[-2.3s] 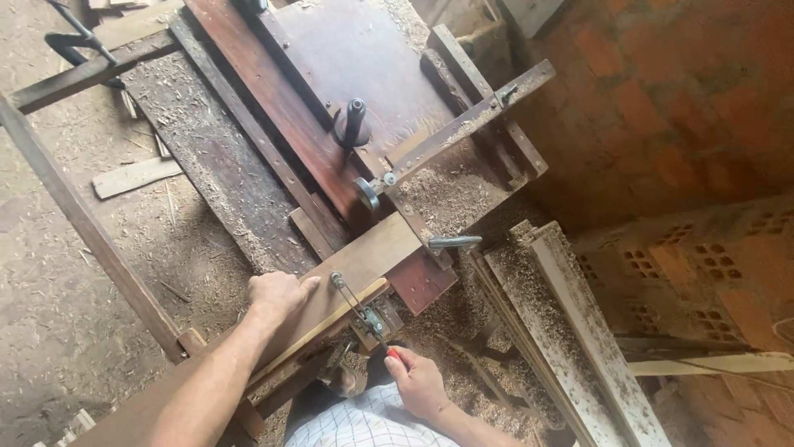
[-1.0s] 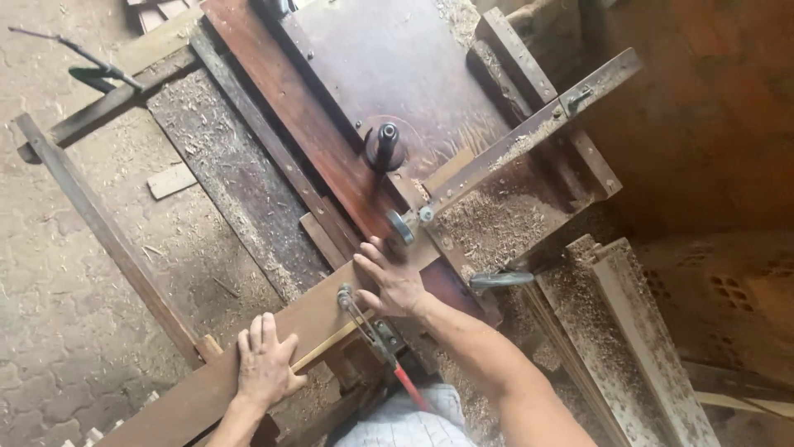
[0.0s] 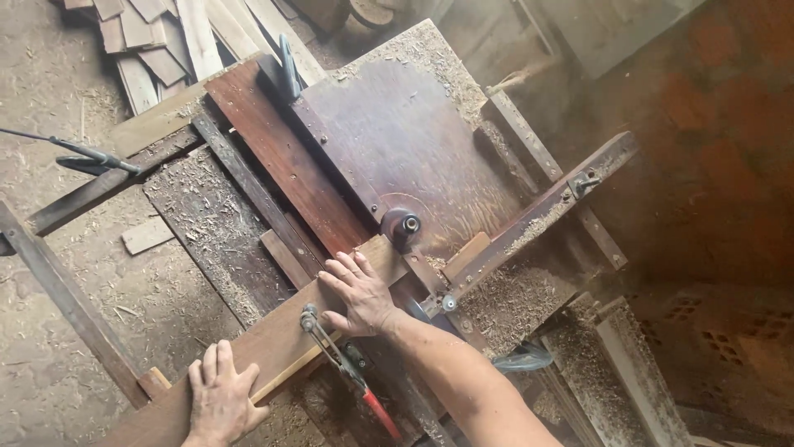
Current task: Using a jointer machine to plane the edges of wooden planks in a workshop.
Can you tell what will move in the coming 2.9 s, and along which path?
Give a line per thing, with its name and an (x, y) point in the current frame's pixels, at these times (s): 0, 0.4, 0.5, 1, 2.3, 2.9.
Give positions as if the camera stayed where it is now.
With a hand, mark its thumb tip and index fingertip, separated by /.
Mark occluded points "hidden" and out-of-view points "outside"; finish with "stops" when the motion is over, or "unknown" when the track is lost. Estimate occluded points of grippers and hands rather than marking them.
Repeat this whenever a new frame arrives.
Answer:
brown wooden plank: (263, 350) (256, 342) (255, 339) (247, 332) (106, 347) (99, 345)
wooden sliding carriage: (254, 390) (247, 382) (247, 378) (237, 370) (184, 334) (192, 337)
red-handled toggle clamp: (349, 369) (341, 361) (340, 359) (334, 351) (293, 295) (296, 299)
left hand: (265, 411)/(253, 369) (260, 402)/(249, 359) (257, 399)/(247, 357) (250, 390)/(242, 351) (216, 340)/(193, 294) (190, 308)/(156, 287)
right hand: (327, 317)/(324, 272) (322, 309)/(318, 265) (320, 307)/(317, 264) (315, 299)/(312, 257) (307, 332)/(311, 323) (315, 331)/(310, 346)

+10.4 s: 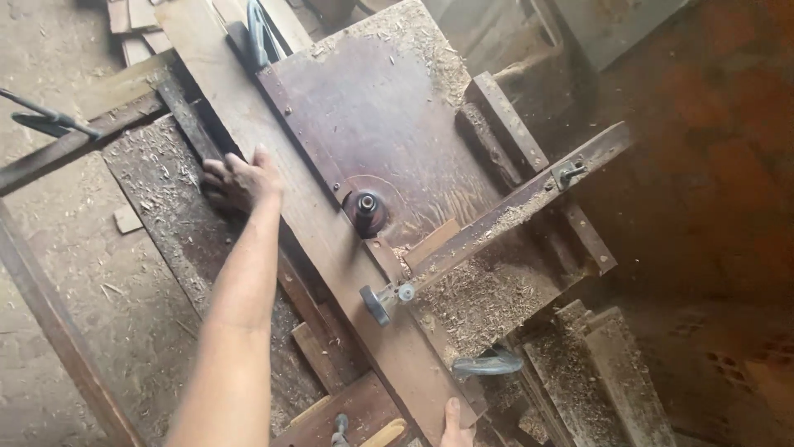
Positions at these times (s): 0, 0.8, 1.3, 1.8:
brown wooden plank: (310, 211) (291, 204) (283, 208) (255, 158)
left hand: (257, 154)/(235, 166) (323, 259)/(298, 265) (299, 225)/(274, 232) (279, 192)/(254, 198)
right hand: (451, 429)/(468, 423) (371, 442)/(370, 402) (325, 409)/(324, 359) (298, 367)/(298, 314)

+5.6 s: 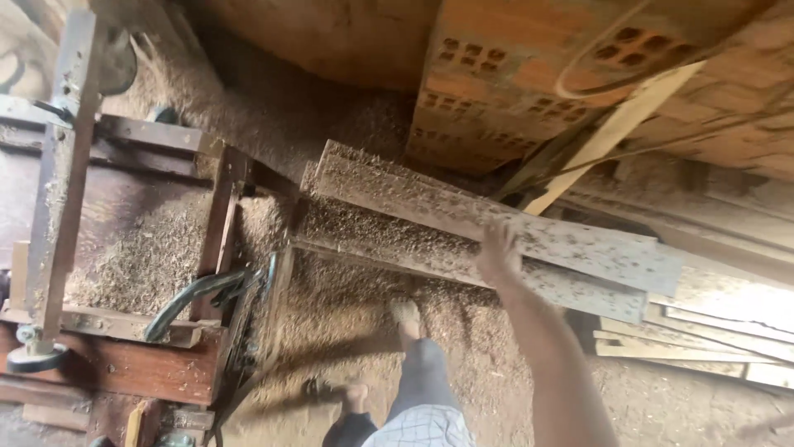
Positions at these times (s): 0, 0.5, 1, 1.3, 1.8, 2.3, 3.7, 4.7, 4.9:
pale wooden plank: (490, 231) (496, 234) (491, 267) (338, 379) outside outside outside outside outside
wooden sliding carriage: (118, 425) (118, 425) (118, 425) (118, 425) (118, 425) (118, 425) (118, 425) outside outside
red-handled toggle clamp: (176, 440) (176, 440) (176, 440) (176, 440) (176, 440) (176, 440) outside (175, 433) (135, 430)
right hand: (472, 260)/(483, 220) (494, 247)/(505, 238) (482, 273)/(476, 261) (402, 378)/(392, 376) outside outside outside outside/(2, 446) outside

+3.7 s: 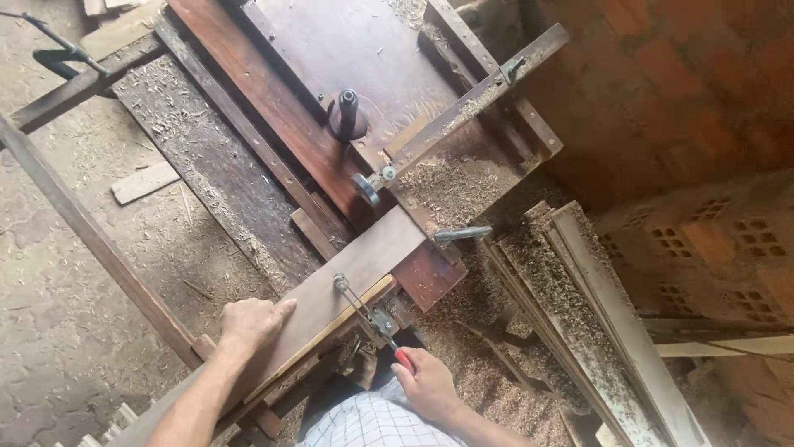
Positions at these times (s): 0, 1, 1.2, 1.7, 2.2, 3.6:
pale wooden plank: (279, 325) (260, 314) (226, 278) (209, 225) (204, 210) (183, 184)
wooden sliding carriage: (283, 363) (283, 341) (243, 309) (222, 274) (214, 258) (194, 236)
red-handled toggle clamp: (378, 323) (369, 311) (337, 283) (309, 248) (301, 240) (281, 218)
left hand: (293, 302)/(265, 326) (281, 361)/(272, 321) (246, 320)/(238, 287) (224, 280)/(216, 244) (214, 265)/(204, 233) (191, 246)/(183, 212)
right hand: (395, 368)/(399, 354) (339, 268)/(331, 234) (305, 233)/(300, 196) (277, 194)/(273, 158) (267, 179)/(265, 145) (248, 160)/(243, 126)

